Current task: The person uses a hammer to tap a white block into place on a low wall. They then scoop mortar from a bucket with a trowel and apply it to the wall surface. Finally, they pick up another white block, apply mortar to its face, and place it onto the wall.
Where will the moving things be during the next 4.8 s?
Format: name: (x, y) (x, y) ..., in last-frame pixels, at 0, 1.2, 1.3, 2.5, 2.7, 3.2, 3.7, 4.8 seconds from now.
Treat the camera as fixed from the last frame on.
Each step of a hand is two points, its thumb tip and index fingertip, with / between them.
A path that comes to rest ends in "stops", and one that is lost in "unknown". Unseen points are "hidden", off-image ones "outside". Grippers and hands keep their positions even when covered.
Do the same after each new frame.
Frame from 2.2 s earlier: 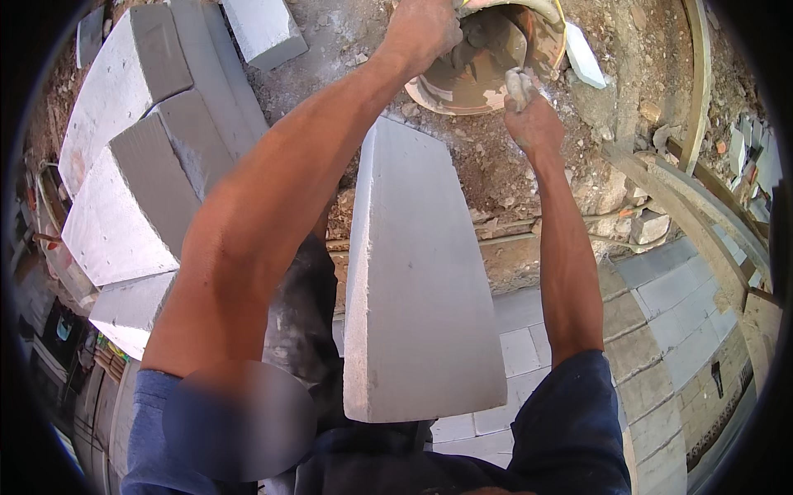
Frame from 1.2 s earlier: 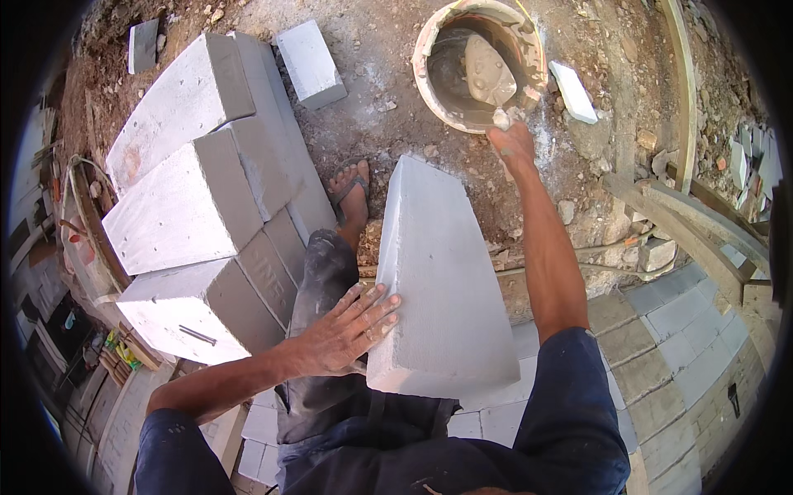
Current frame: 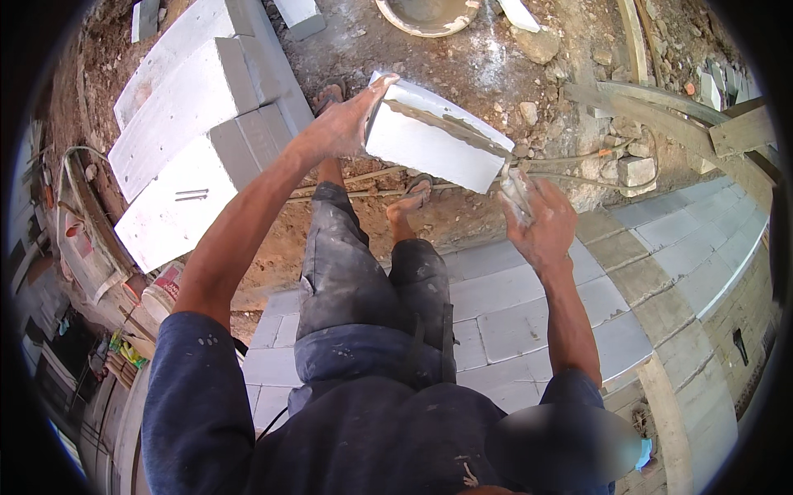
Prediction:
large white block: (436, 134) (447, 103) (445, 102) (411, 131) (414, 146) (327, 129) (309, 100) (589, 319)
trowel with wooden handle: (513, 186) (480, 213) (486, 219) (451, 9) stops
left hand: (359, 135)/(389, 78) (397, 106)/(402, 39) (398, 106)/(402, 38) (347, 140)/(373, 70) (348, 133)/(383, 66) (281, 83)/(264, 63) (296, 115)/(284, 104) (590, 317)/(569, 323)
right hand: (510, 201)/(522, 177) (471, 256)/(468, 249) (477, 259)/(476, 251) (495, 93)/(502, 70) (463, 147)/(473, 122) (383, 133)/(415, 88) (368, 126)/(406, 79) (553, 473)/(613, 445)

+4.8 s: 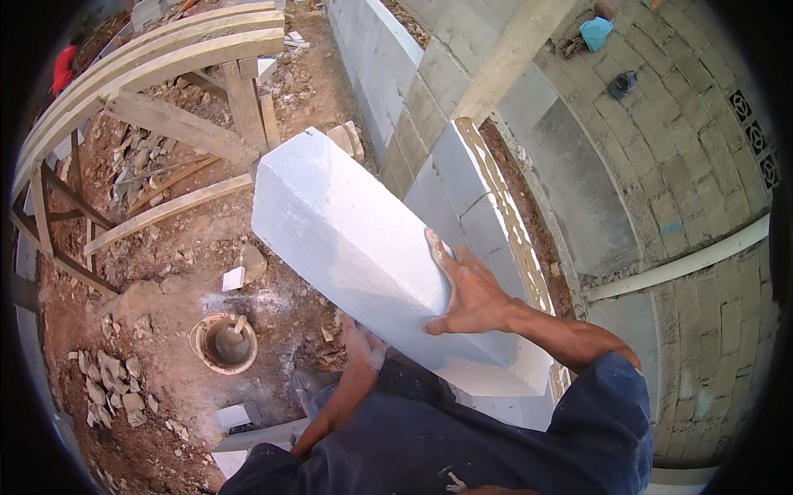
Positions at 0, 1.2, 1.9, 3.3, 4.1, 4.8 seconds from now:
large white block: (384, 262) (559, 177) (520, 183) (519, 199) (509, 163) (509, 163)
left hand: (343, 306)/(371, 297) (542, 210)/(531, 214) (494, 195)/(484, 205) (492, 192)/(480, 204) (343, 349)/(329, 351) (286, 418)/(280, 420)
right hand: (434, 327)/(439, 240) (572, 170)/(584, 139) (528, 175)/(542, 145) (523, 173)/(537, 149) (426, 124)/(433, 106) (364, 270)/(365, 267)

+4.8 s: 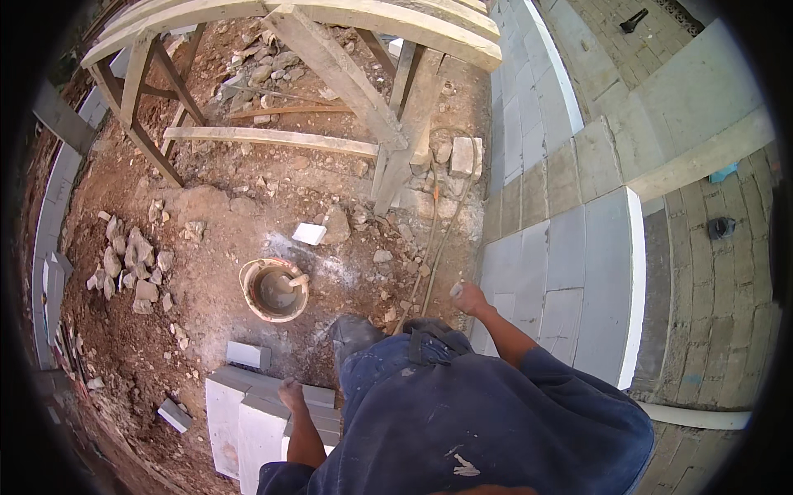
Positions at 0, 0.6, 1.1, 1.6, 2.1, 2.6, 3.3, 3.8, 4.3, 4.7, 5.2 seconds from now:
left hand: (301, 382)/(293, 380) (336, 246)/(334, 258) (451, 183)/(440, 170) (427, 114)/(416, 114) (414, 110)/(398, 114) (423, 54)/(417, 54) outside outside outside outside outside
right hand: (454, 302)/(455, 298) (458, 324)/(464, 333) (520, 174)/(517, 176) (515, 128)/(517, 132) (480, 97)/(481, 103) (504, 29)/(504, 30) (494, 12)/(493, 12) outside outside outside outside

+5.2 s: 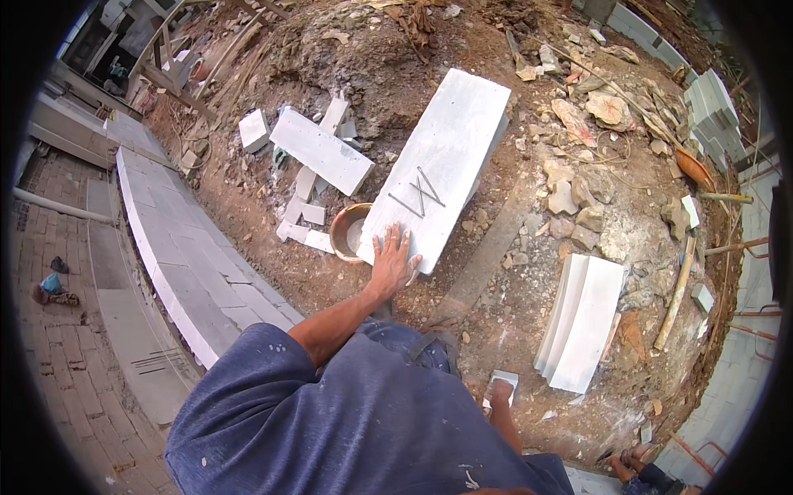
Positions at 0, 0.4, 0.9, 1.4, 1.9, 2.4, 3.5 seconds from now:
left hand: (420, 258)/(408, 229) (423, 262)/(408, 237) (334, 311)/(328, 312) (266, 254)/(267, 255) (275, 271)/(277, 273) (276, 240)/(280, 242) (177, 191)/(178, 195)
right hand: (495, 376)/(491, 376) (504, 231)/(503, 228) (399, 240)/(417, 212) (406, 241)/(447, 232) (397, 242)/(432, 231) (416, 229)/(439, 222) (232, 120)/(236, 121)

